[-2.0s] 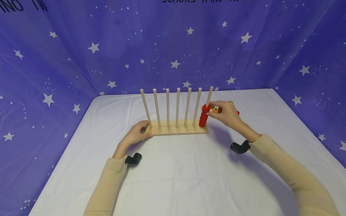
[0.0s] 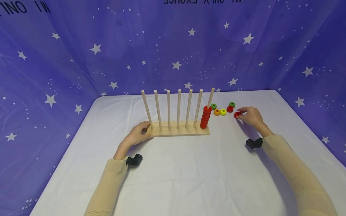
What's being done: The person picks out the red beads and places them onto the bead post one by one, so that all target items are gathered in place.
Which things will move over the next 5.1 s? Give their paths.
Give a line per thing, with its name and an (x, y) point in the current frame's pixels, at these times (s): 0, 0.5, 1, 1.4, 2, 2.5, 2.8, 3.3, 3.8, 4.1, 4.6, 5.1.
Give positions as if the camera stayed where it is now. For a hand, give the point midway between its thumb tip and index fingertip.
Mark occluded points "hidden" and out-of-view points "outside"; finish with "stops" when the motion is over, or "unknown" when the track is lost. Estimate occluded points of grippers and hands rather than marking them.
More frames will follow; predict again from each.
red wooden bead: (237, 115) (237, 116) (237, 116) (235, 114) (233, 110) (229, 106) (227, 103) (225, 99) (223, 92) (221, 90) (216, 88) (213, 88)
right hand: (238, 114) (237, 116) (236, 116) (235, 114) (233, 110) (229, 106) (226, 104) (225, 99) (223, 92) (221, 90) (215, 88) (212, 88)

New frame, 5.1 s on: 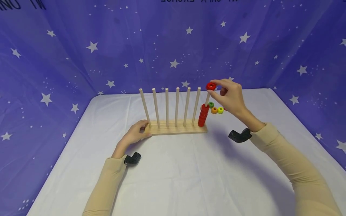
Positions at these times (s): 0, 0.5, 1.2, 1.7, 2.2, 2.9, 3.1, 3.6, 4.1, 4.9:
red wooden bead: (211, 86) (209, 91) (208, 97) (207, 102) stops
right hand: (210, 86) (208, 91) (207, 97) (205, 103) (206, 105) (226, 104) (230, 103) (232, 104) (228, 106) (228, 109)

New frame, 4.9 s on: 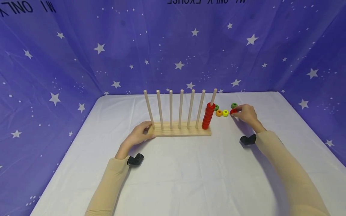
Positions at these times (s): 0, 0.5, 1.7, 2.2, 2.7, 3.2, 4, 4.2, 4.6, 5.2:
red wooden bead: (234, 112) (235, 113) (232, 108) (231, 103) (229, 98) (226, 93) (219, 88) (217, 88) (215, 90) (215, 92)
right hand: (234, 112) (235, 112) (232, 108) (231, 103) (229, 99) (226, 93) (219, 88) (216, 88) (215, 89) (214, 92)

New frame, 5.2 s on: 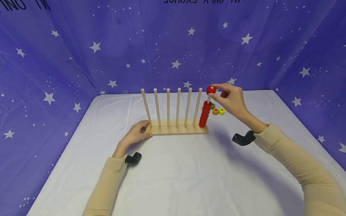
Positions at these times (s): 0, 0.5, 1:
red wooden bead: (211, 91) (210, 94) (209, 97)
right hand: (211, 90) (209, 95) (209, 98)

